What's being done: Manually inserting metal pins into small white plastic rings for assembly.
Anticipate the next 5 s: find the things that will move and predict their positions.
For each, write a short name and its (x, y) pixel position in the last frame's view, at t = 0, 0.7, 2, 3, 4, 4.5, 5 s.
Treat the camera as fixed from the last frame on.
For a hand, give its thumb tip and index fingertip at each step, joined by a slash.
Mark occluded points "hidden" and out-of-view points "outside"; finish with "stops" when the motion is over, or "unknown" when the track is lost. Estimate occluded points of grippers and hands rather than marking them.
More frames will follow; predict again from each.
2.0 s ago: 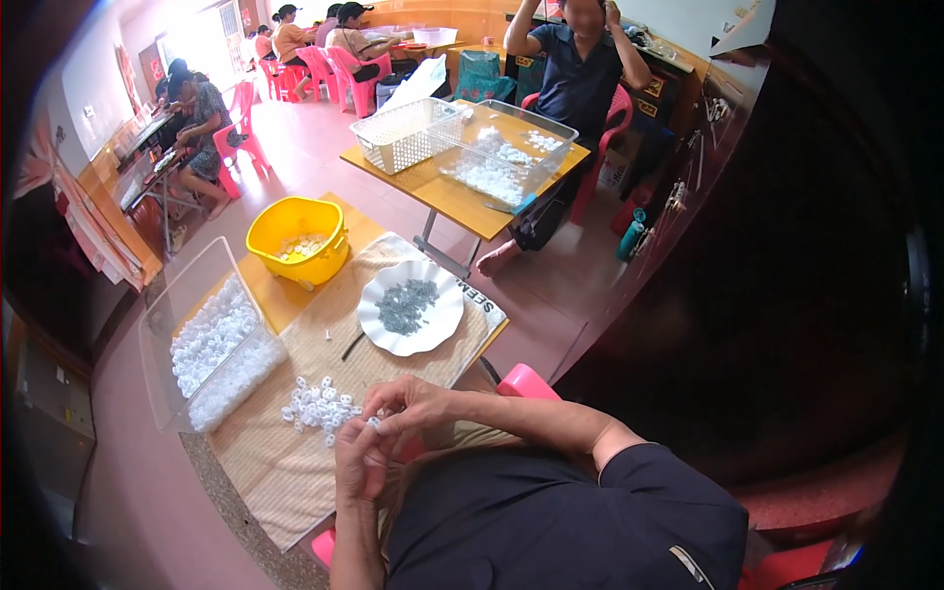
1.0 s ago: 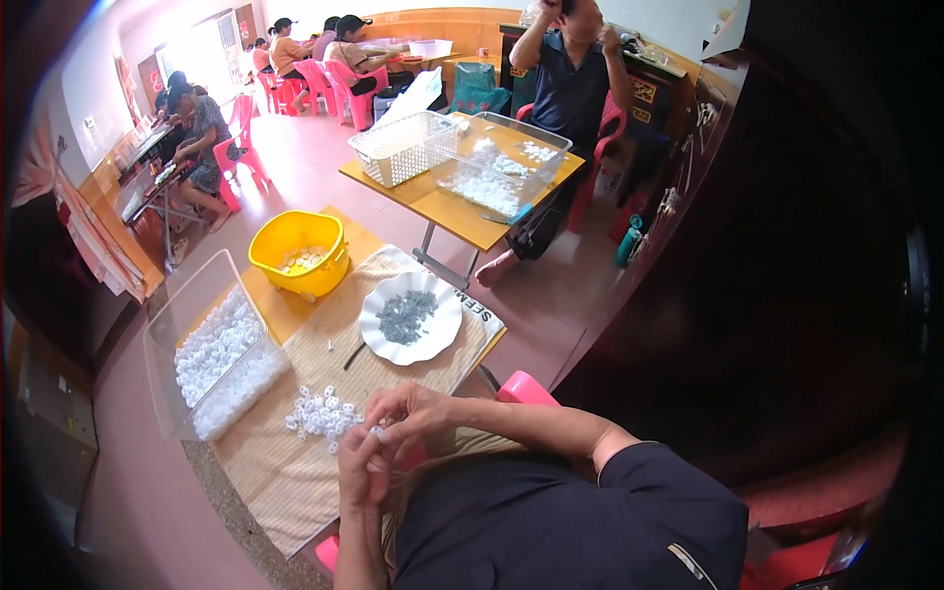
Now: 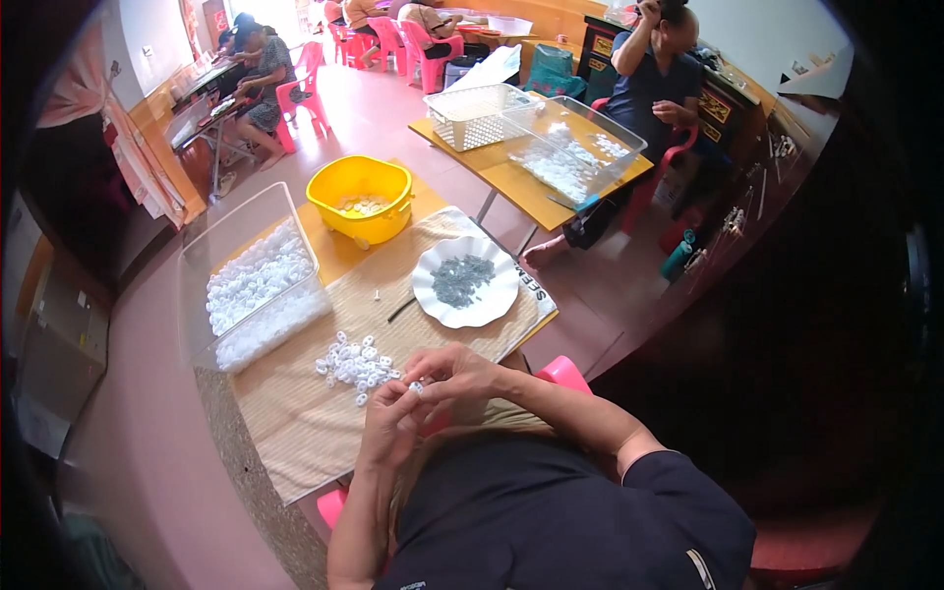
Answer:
small white plastic ring assembly: (416, 386) (418, 387) (430, 344) hidden hidden hidden hidden
left hand: (412, 389)/(408, 392) (416, 391)/(410, 396) (402, 378)/(401, 383) (398, 379)/(398, 384) (389, 376)/(388, 379) (359, 372)/(357, 375) (358, 374)/(355, 375)
right hand: (425, 398)/(406, 385) (428, 399)/(409, 388) (431, 352)/(423, 337) (381, 187)/(382, 169) (422, 339)/(417, 334) (408, 354)/(402, 346) (405, 376)/(407, 371)

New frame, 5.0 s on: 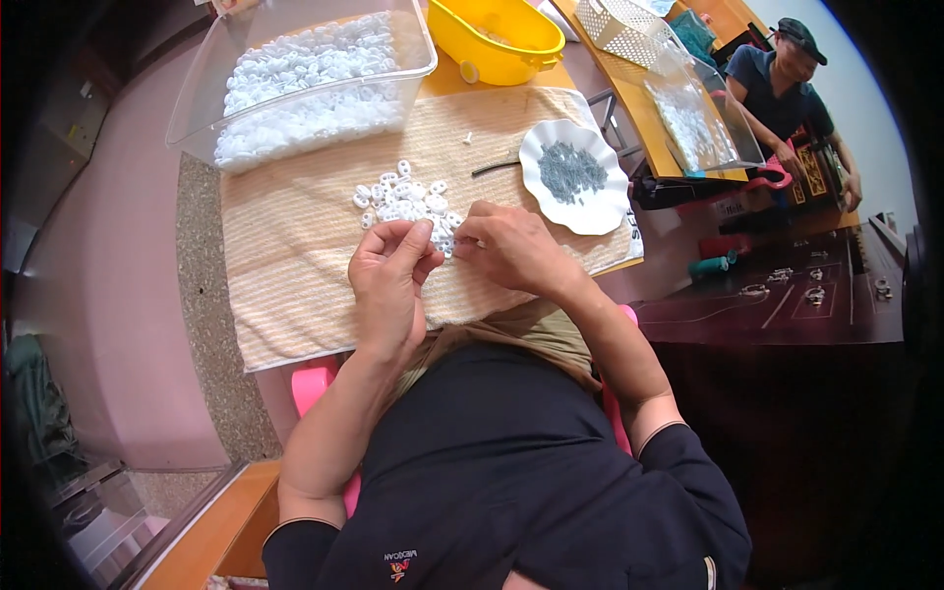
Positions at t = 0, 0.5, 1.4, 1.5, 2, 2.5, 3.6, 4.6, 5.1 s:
small white plastic ring: (445, 248) (466, 236) hidden hidden hidden hidden hidden (473, 245) (475, 245)
left hand: (420, 226)/(413, 225) (459, 238)/(456, 227) (432, 235)/(426, 237) (427, 238)/(424, 238) (442, 242)/(438, 242) (449, 233)/(445, 228) (447, 237)/(444, 232) (466, 249)/(466, 239) (468, 252)/(468, 241)
right hand: (466, 249)/(468, 243) (469, 248)/(471, 238) (448, 481)/(402, 479) outside outside (526, 203)/(517, 188) (496, 219)/(492, 209) (487, 248)/(480, 244) (489, 246)/(482, 242)

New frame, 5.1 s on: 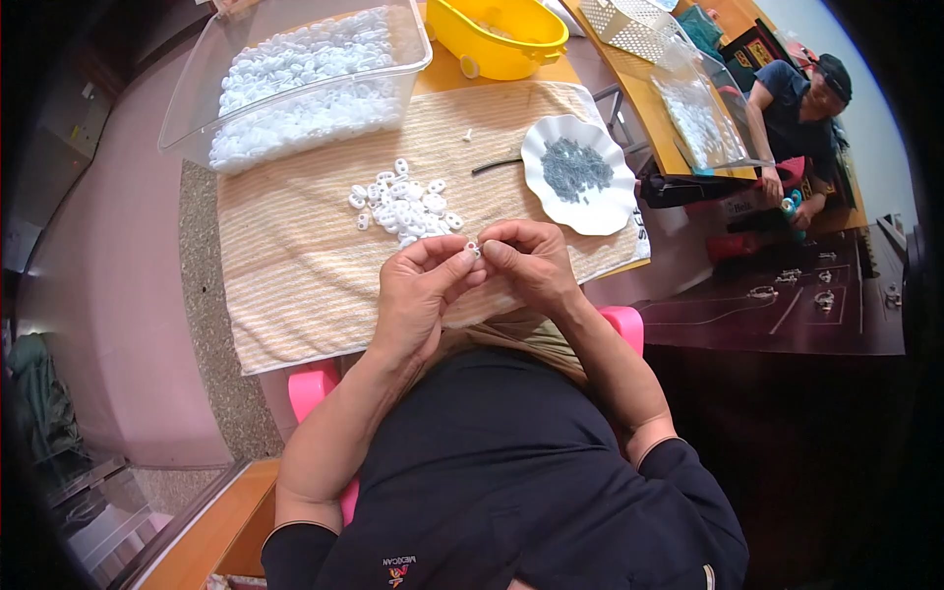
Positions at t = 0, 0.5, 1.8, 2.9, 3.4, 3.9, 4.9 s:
small white plastic ring: (472, 248) (474, 250) (478, 250) (477, 258) (447, 237) (439, 227) (446, 234)
small white plastic ring: (454, 221) (454, 221) (454, 221) (454, 221) (454, 221) (458, 230) (465, 247)
left hand: (467, 254)/(467, 242) (468, 254)/(467, 244) (473, 256)/(474, 244) (473, 264)/(472, 254) (440, 243)/(439, 228) (432, 236)/(431, 222) (438, 241)/(437, 226)
right hand: (489, 248)/(482, 243) (488, 250)/(479, 247) (496, 249)/(483, 244) (489, 254)/(483, 258) (482, 225)/(476, 210) (463, 226)/(469, 218) (477, 244)/(467, 235)

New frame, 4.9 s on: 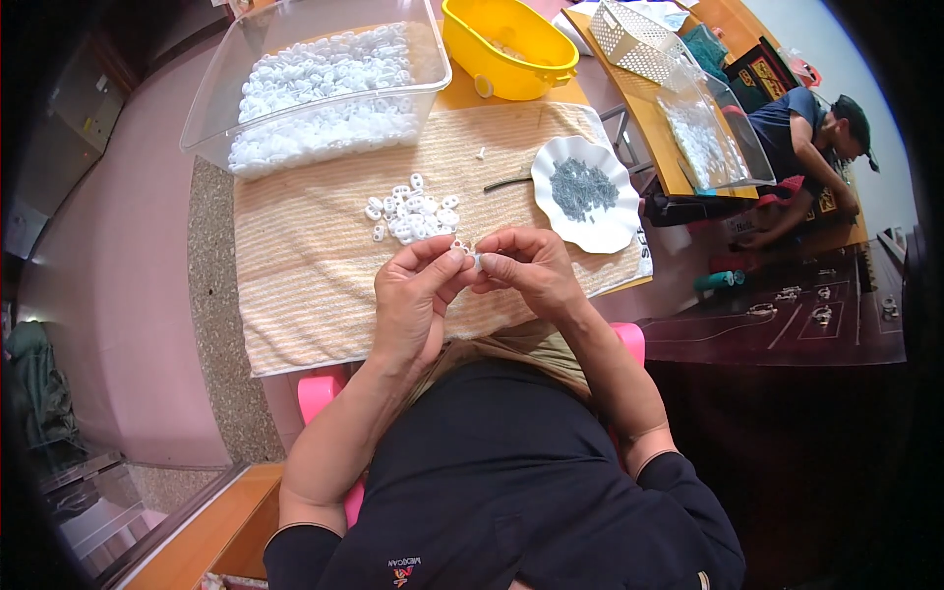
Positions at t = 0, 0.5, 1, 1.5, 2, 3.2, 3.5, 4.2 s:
small white plastic ring: (459, 248) (456, 245) (456, 245) (451, 242) (447, 238) (445, 235) (449, 237) (467, 253)
small white plastic ring: (476, 261) (478, 262) (509, 268) (512, 262) (484, 243) hidden hidden (494, 246)
left hand: (452, 255)/(451, 240) (450, 252)/(448, 239) (448, 252)/(447, 240) (441, 248)/(439, 239) (437, 245)/(436, 236) (437, 244)/(434, 232) (444, 247)/(439, 231) (461, 257)/(459, 247)
right hand: (488, 259)/(479, 250) (487, 269)/(475, 254) (520, 225)/(496, 225) (531, 223)/(506, 216) (487, 250)/(482, 217) (489, 264)/(487, 252) (486, 276)/(482, 264) (496, 257)/(493, 236)

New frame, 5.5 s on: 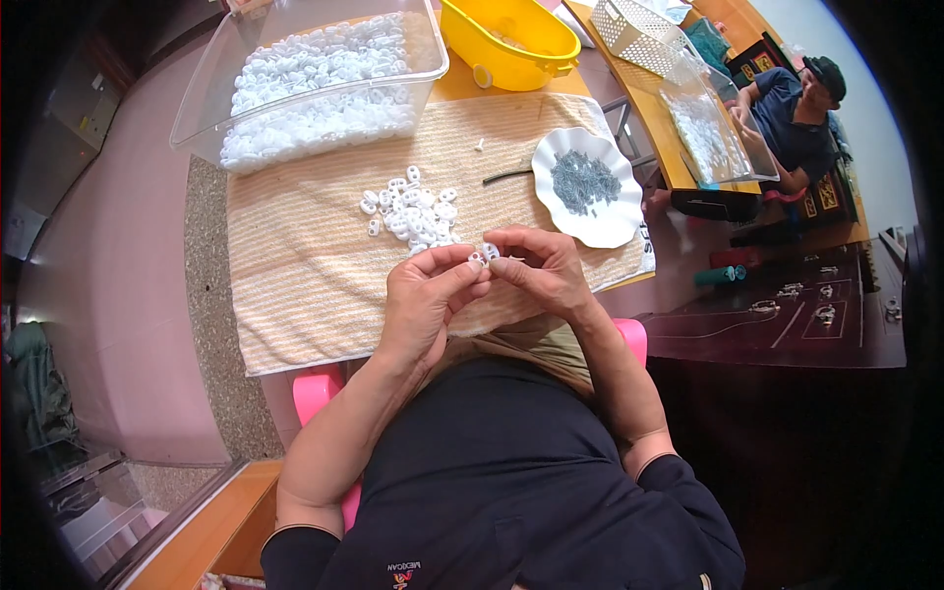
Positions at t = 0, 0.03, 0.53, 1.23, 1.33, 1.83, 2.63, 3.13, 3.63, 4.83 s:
small white plastic ring: (476, 260) (476, 260) (481, 261) (491, 261) (493, 261) (499, 264) (519, 259) hidden hidden hidden
small white plastic ring: (490, 252) (490, 252) (490, 258) (495, 259) (497, 259) (502, 261) (521, 258) hidden hidden hidden
left hand: (472, 263)/(471, 252) (472, 263)/(472, 252) (477, 267)/(477, 255) (477, 265)/(482, 254) (477, 264)/(481, 253) (482, 266)/(485, 255) (508, 264)/(505, 267) (519, 269)/(512, 272) (506, 258)/(503, 261) (478, 247)/(484, 258)
right hand: (496, 265)/(487, 239) (496, 266)/(486, 240) (497, 270)/(484, 247) (503, 267)/(489, 248) (505, 268)/(490, 247) (507, 275)/(495, 249) (524, 271)/(515, 248) (527, 275)/(522, 252) (516, 265)/(515, 252) (503, 203)/(497, 180)

